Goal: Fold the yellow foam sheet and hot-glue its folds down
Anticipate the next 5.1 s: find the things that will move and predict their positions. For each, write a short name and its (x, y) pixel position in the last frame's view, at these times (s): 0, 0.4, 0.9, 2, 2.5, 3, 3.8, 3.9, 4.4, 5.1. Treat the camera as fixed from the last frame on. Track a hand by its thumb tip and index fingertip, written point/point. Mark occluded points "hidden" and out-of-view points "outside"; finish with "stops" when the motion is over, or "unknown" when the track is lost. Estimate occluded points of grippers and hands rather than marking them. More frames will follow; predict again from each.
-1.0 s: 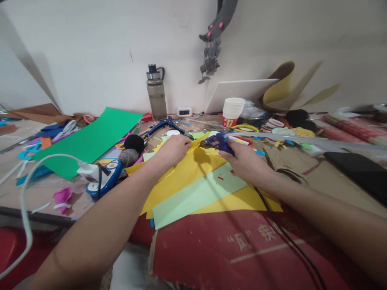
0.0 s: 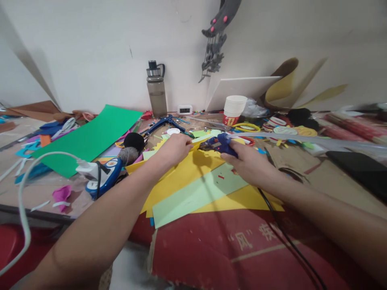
blue hot glue gun: (221, 144) (222, 143) hidden (220, 145) (217, 144) (233, 144) (226, 147) (223, 147) (228, 144) (238, 153)
yellow foam sheet: (181, 170) (182, 170) (182, 185) (179, 172) (179, 173) (182, 173) (183, 175) (184, 175) (183, 174) (189, 181)
left hand: (191, 146)/(192, 152) (193, 146)/(193, 149) (267, 144)/(275, 140) (182, 151)/(180, 148) (182, 150)/(179, 151) (183, 152)/(182, 153) (179, 153)/(186, 152) (179, 152)/(186, 152) (178, 153)/(187, 152) (262, 137)/(260, 126)
right hand: (223, 152)/(222, 152) (224, 151)/(222, 149) (226, 153)/(219, 150) (223, 153)/(223, 153) (218, 151)/(219, 150) (230, 153)/(229, 154) (228, 155)/(229, 157) (226, 155)/(226, 157) (230, 154)/(228, 153) (231, 155)/(227, 153)

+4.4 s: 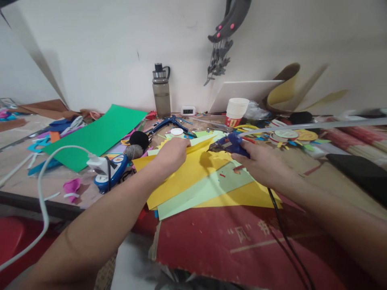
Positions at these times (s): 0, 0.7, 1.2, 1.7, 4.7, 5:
blue hot glue gun: (230, 144) (239, 152) (236, 151) (237, 142) (232, 146) (233, 147)
yellow foam sheet: (186, 171) (193, 174) (193, 174) (193, 174) (183, 171) (182, 171)
left hand: (181, 151)/(189, 151) (261, 136)/(260, 127) (266, 123)/(261, 128) (229, 135)/(220, 125) (179, 151)/(178, 154) (179, 152)/(179, 154)
right hand: (231, 153)/(229, 153) (232, 155)/(228, 152) (232, 154)/(232, 156) (239, 150)/(237, 150) (235, 155)/(236, 160) (234, 155)/(235, 161)

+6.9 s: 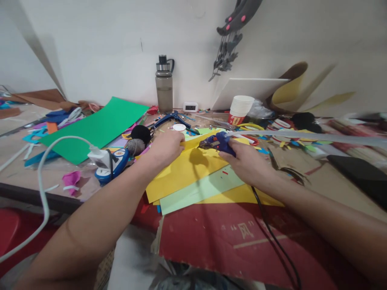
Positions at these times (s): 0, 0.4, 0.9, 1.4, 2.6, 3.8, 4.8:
blue hot glue gun: (220, 143) (228, 145) (218, 145) (230, 152) (222, 148) (221, 143) (237, 140)
yellow foam sheet: (185, 167) (185, 166) (184, 167) (189, 175) (183, 167) stops
left hand: (181, 146)/(181, 148) (181, 146)/(181, 148) (192, 141)/(191, 138) (258, 129)/(257, 137) (181, 146)/(179, 148) stops
right hand: (217, 152)/(218, 153) (227, 154)/(228, 158) (220, 153)/(220, 154) (222, 153)/(221, 154) (224, 155)/(223, 155) (218, 151)/(218, 152) (237, 148)/(238, 152)

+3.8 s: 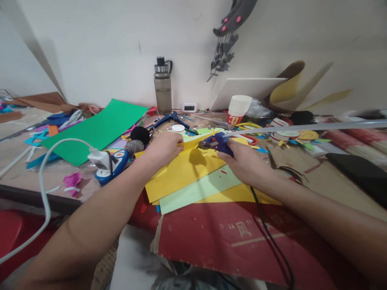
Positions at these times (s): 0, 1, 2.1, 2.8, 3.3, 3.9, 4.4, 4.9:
blue hot glue gun: (219, 143) (236, 139) (237, 136) (299, 144) (334, 153) (345, 161) stops
yellow foam sheet: (184, 167) (185, 167) (185, 166) (186, 165) (187, 165) (188, 167) (191, 166) (194, 163)
left hand: (182, 147)/(180, 148) (181, 147)/(178, 150) (182, 147)/(178, 150) (183, 149)/(181, 151) (183, 150)/(181, 151) (187, 155)/(188, 152) (191, 160)/(192, 152) (203, 172)/(194, 159)
right hand: (216, 151)/(217, 152) (235, 148)/(236, 151) (235, 145)/(235, 149) (287, 146)/(290, 154) (315, 154)/(320, 160) (269, 144)/(259, 142) (239, 151)/(220, 143) (236, 157)/(221, 148)

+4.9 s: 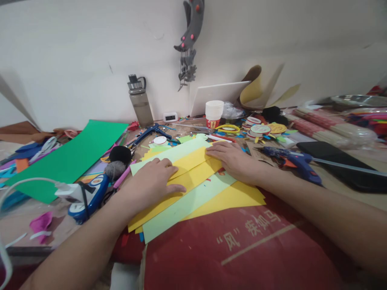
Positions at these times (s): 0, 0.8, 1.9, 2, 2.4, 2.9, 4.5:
yellow foam sheet: (180, 176) (187, 173) (187, 171) (187, 171) (183, 173) (185, 170) (187, 170)
left hand: (187, 187)/(179, 173) (193, 185)/(188, 167) (196, 186)/(187, 162) (196, 186)/(186, 162) (194, 182)/(185, 159) (189, 176)/(180, 162) (192, 179)/(190, 171)
right hand: (220, 163)/(204, 156) (204, 168)/(193, 156) (199, 163)/(194, 154) (201, 162)/(196, 154) (190, 173)/(181, 160) (201, 171)/(194, 155) unknown

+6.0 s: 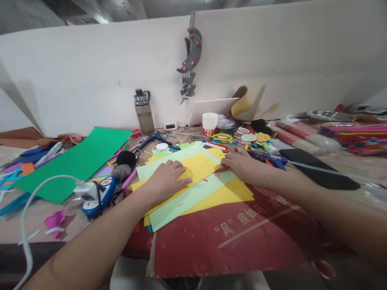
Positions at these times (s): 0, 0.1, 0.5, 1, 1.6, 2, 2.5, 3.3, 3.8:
red pencil: (220, 170) (221, 165) (199, 153) (181, 150) (195, 148) (211, 165) (213, 146) hidden hidden
right hand: (231, 165)/(227, 169) (228, 161)/(227, 165) (202, 158)/(201, 156) (183, 153)/(183, 152) (197, 150)/(195, 145) (212, 168)/(206, 159) (219, 148)/(221, 149) (193, 159)/(192, 160) (199, 160)/(198, 159)

